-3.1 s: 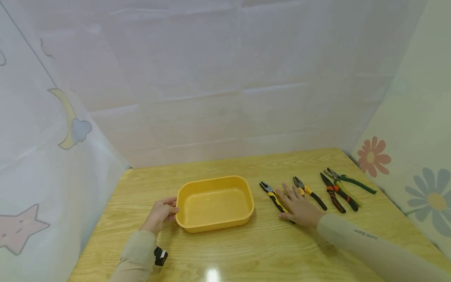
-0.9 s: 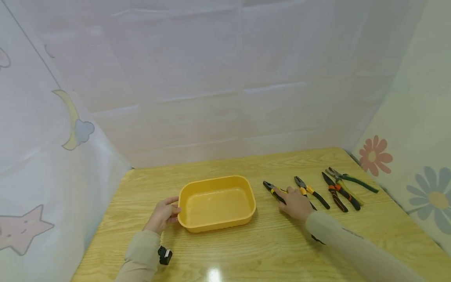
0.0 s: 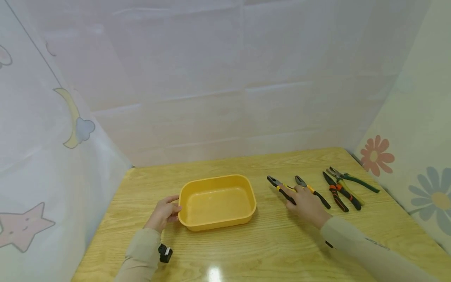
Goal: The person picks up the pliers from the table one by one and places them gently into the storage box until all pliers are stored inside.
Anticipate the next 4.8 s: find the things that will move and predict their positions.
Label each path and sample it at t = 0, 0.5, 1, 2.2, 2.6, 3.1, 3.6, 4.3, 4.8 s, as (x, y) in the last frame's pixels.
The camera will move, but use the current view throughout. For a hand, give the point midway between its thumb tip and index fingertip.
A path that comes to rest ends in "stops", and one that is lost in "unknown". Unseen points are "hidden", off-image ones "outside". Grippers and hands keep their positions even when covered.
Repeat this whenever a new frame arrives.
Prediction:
yellow and black pliers: (283, 188) (283, 186) (282, 184) (267, 184) (262, 185) (256, 186) (251, 189) (245, 192) (241, 193)
right hand: (289, 194) (290, 193) (290, 192) (276, 193) (270, 191) (264, 193) (260, 194) (255, 196) (250, 197)

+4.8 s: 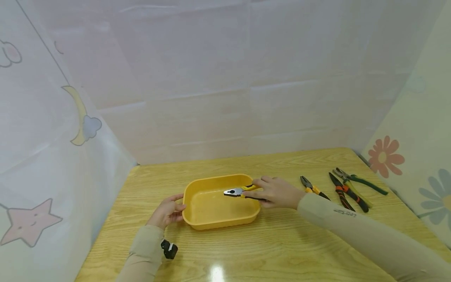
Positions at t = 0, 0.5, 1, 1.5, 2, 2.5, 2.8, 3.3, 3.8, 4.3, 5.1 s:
yellow and black pliers: (246, 193) (241, 195) (236, 196) (231, 198) (226, 204) (225, 210) stops
right hand: (254, 197) (249, 199) (243, 201) (238, 202) (234, 208) (230, 215) (230, 217) (231, 217) (241, 207) (254, 202) (272, 199)

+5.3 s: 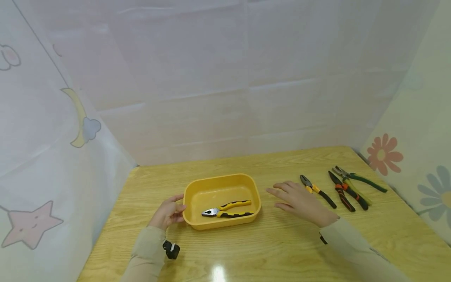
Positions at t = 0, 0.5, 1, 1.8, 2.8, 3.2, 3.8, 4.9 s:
right hand: (275, 198) (283, 198) (294, 195) (304, 190) (314, 190) stops

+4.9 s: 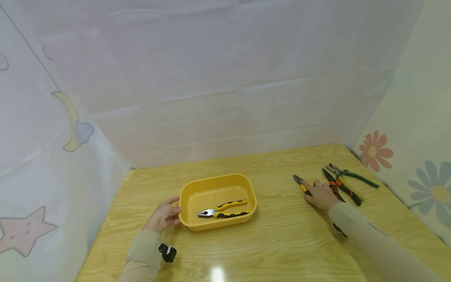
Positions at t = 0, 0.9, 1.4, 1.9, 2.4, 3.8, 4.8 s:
black pliers with orange-yellow collars: (307, 187) (308, 185) (305, 180) (297, 180) (290, 180) (272, 178) (257, 179)
right hand: (309, 190) (311, 185) (308, 185) (300, 184) (295, 184) (276, 182) (262, 184)

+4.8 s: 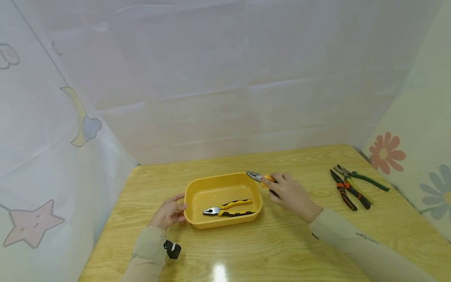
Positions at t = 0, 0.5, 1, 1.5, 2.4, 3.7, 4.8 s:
black pliers with orange-yellow collars: (266, 181) (258, 184) (251, 186) (243, 187) (232, 189) (223, 191) (221, 195)
right hand: (268, 184) (262, 188) (254, 190) (247, 191) (236, 194) (225, 195) (219, 200)

